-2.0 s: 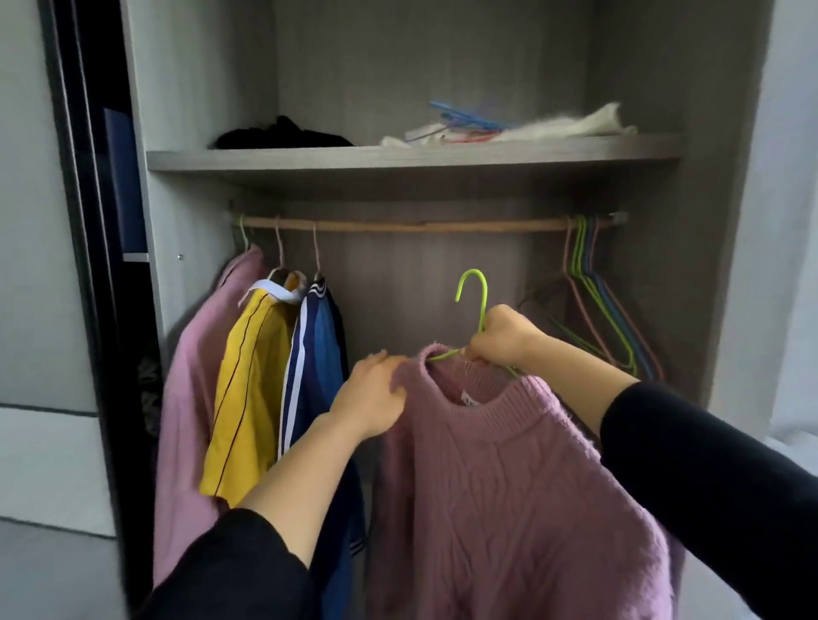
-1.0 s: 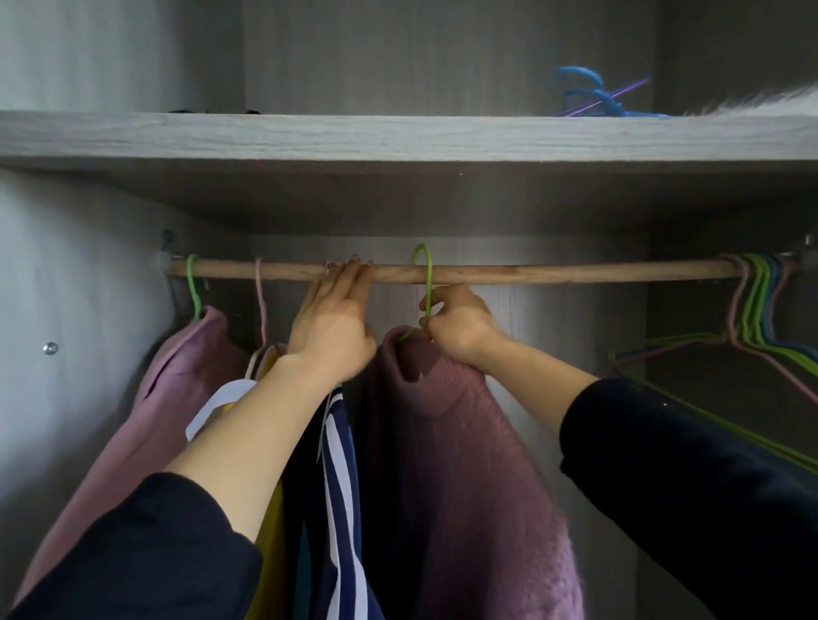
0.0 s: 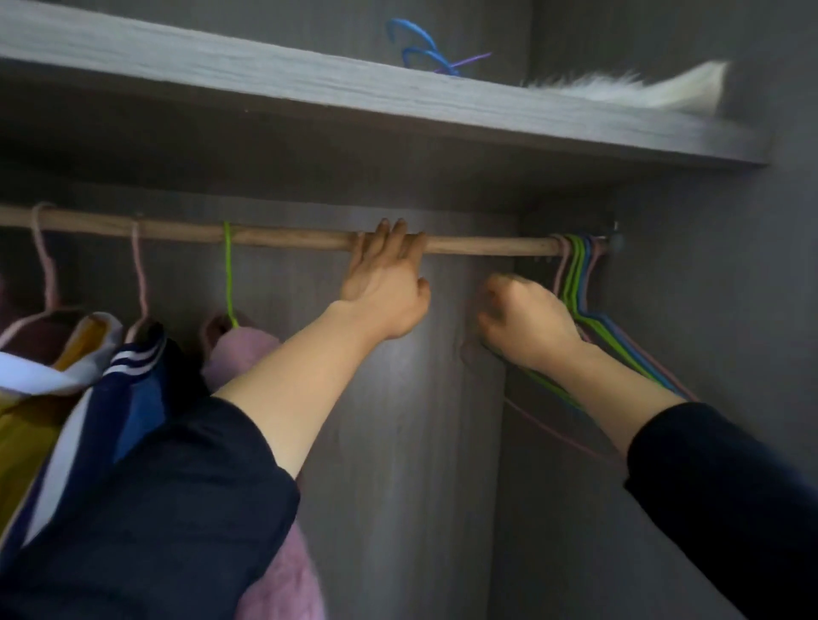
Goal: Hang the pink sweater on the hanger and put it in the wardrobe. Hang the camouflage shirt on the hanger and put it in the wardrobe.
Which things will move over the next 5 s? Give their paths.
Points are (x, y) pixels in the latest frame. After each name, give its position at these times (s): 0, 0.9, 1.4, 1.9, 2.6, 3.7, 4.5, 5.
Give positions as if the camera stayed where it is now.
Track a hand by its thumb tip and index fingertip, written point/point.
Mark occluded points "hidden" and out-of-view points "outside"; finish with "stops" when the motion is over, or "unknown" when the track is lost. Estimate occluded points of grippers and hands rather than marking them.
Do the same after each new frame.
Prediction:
pink wire hanger: (559, 291) (540, 337) (619, 532) hidden hidden hidden hidden hidden
left hand: (422, 275)/(419, 220) (428, 284)/(430, 225) (548, 417)/(537, 388) outside unknown
right hand: (481, 311)/(485, 296) (529, 290)/(533, 300) (624, 483)/(625, 500) unknown

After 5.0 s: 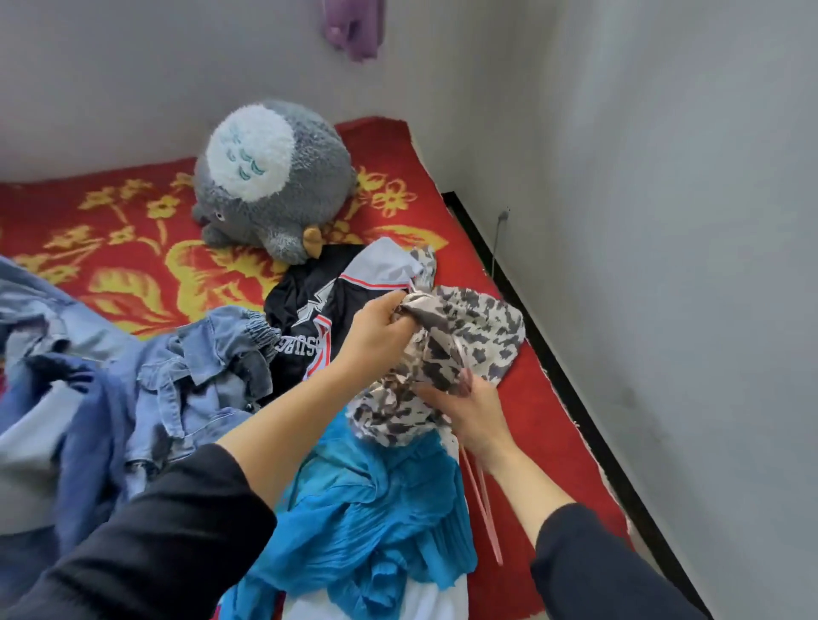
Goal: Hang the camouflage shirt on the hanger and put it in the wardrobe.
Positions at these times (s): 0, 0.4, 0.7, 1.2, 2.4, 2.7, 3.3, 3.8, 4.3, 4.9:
pink wire hanger: (470, 428) (458, 310) (460, 33) (402, 268) (242, 368) (177, 395) (103, 296) (116, 288) outside hidden
camouflage shirt: (435, 358) (358, 304) (243, 284) (180, 428) (188, 460) (212, 451) (242, 423) (216, 410) (164, 453) outside
left hand: (411, 318)/(425, 325) (206, 121)/(251, 115) outside (32, 171)/(41, 200) (81, 309)/(132, 327) outside/(42, 322) outside outside outside unknown
right hand: (413, 389)/(426, 377) (426, 276)/(434, 322) outside/(429, 16) (409, 173)/(393, 226) (261, 381)/(267, 324) (252, 352)/(243, 362) (420, 331)/(413, 341) (415, 274)/(404, 269) (232, 415)/(198, 399) unknown

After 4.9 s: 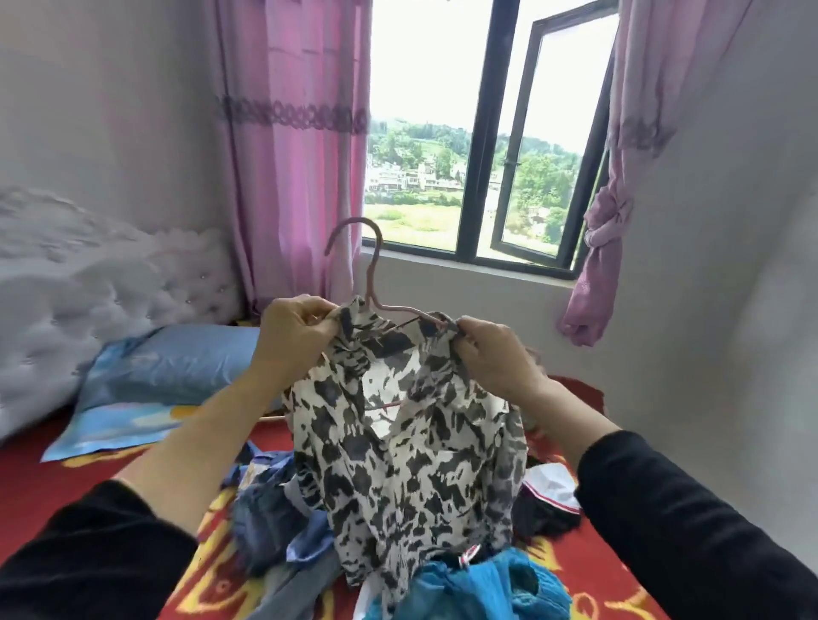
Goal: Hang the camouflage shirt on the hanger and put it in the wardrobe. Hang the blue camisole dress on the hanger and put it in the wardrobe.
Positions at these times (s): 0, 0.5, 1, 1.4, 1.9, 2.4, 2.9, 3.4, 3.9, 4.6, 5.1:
pink wire hanger: (381, 332) (57, 352) hidden hidden hidden hidden hidden hidden hidden hidden hidden
camouflage shirt: (406, 454) outside hidden hidden hidden hidden hidden hidden hidden hidden hidden
left hand: (343, 314)/(350, 317) outside unknown
right hand: (462, 335)/(457, 348) (248, 353)/(227, 357) unknown

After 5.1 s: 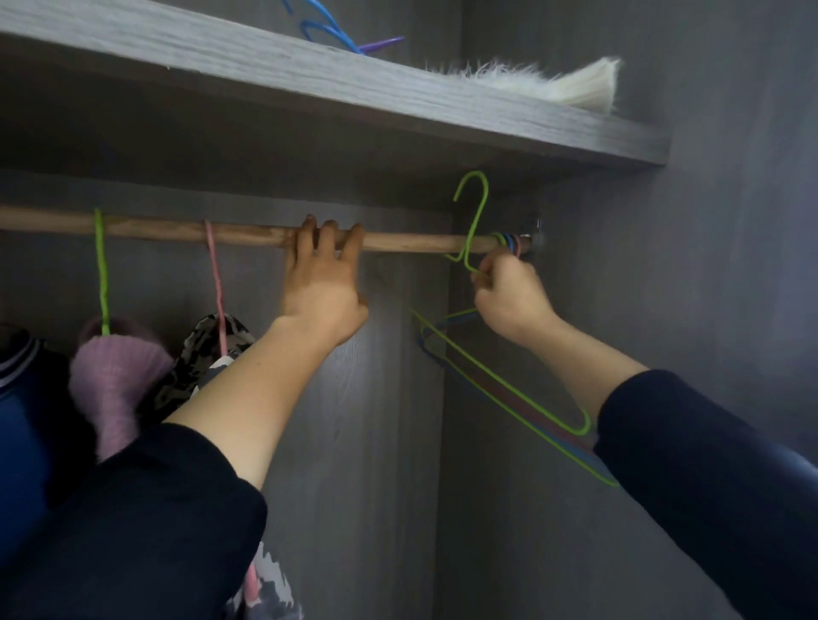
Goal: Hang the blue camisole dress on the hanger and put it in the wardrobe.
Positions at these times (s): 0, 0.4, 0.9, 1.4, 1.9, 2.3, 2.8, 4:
green wire hanger: (483, 313) (465, 387) outside hidden hidden hidden hidden hidden
left hand: (356, 293)/(353, 222) (383, 319)/(362, 245) (559, 466)/(559, 434) unknown
right hand: (476, 278)/(480, 273) (459, 344)/(457, 353) (709, 563)/outside unknown

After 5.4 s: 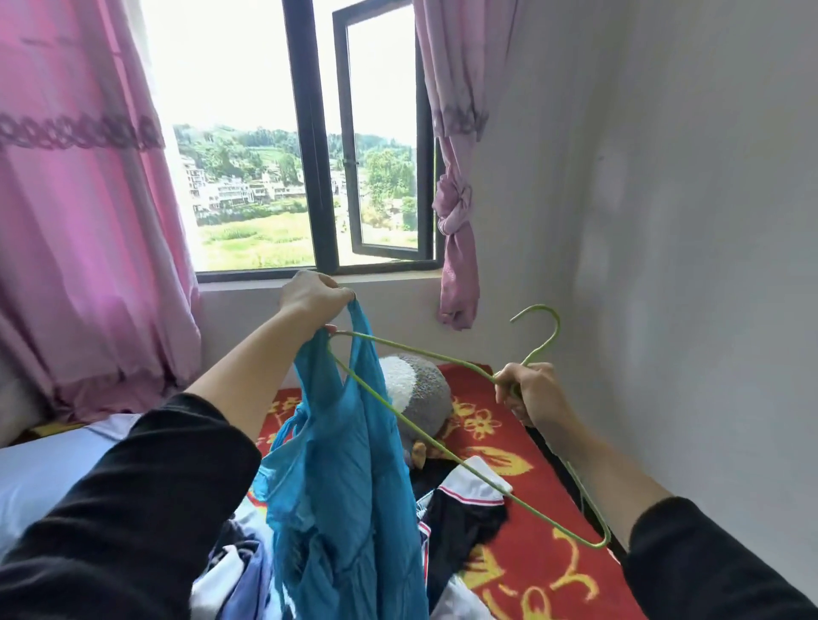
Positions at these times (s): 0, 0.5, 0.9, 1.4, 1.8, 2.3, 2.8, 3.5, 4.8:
green wire hanger: (479, 415) (447, 397) (424, 390) (410, 367) (350, 401) (344, 389) (350, 376) (203, 337) hidden
blue camisole dress: (345, 486) (369, 509) (383, 530) (387, 541) (387, 521) (407, 510) (396, 507) (267, 532) hidden
left hand: (351, 289)/(348, 293) (371, 316)/(370, 319) (390, 347)/(370, 365) (379, 336)/(363, 363) (317, 364)/(292, 389) (302, 369)/(296, 397) (313, 360)/(306, 378) (45, 350)/(75, 338) unknown
right hand: (498, 375)/(501, 400) (449, 352)/(453, 381) (428, 350)/(433, 379) (437, 486)/(471, 488) (491, 448)/(483, 441) (498, 396)/(495, 398) (404, 374)/(407, 386) (279, 278)/(286, 294) unknown

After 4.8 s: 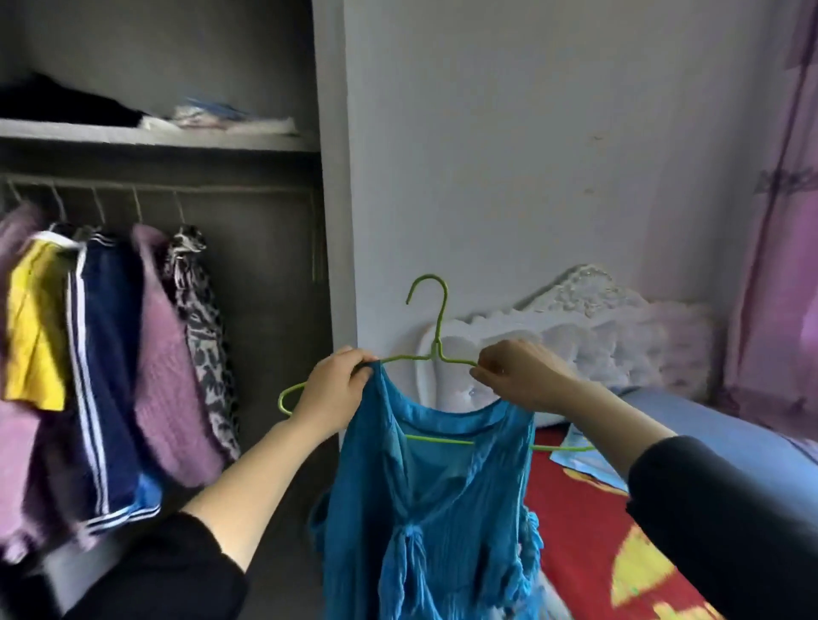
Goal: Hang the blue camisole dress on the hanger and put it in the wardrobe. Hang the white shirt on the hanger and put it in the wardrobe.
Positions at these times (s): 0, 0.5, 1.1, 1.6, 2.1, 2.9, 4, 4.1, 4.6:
green wire hanger: (437, 386) (289, 320) (206, 246) (165, 212) (154, 217) (175, 231) stops
blue camisole dress: (428, 505) (331, 451) (293, 364) (273, 316) (254, 318) (245, 335) stops
green wire hanger: hidden (315, 235) (315, 235) (315, 235) (315, 235) (315, 235) (282, 252) (284, 256) (304, 304)
left hand: (367, 365)/(378, 361) (271, 339)/(269, 307) (218, 256)/(216, 235) (192, 220)/(187, 192) (184, 222)/(174, 183) (239, 212)/(234, 177) (245, 216)/(233, 183) (247, 222)/(238, 192) (268, 257)/(272, 243)
right hand: (472, 365)/(499, 383) (332, 316)/(346, 326) (261, 253)/(265, 252) (227, 214)/(228, 212) (209, 230)/(210, 229) (304, 227)/(308, 214) (274, 229)/(277, 237) (274, 232)/(277, 239) (288, 274)/(292, 285)

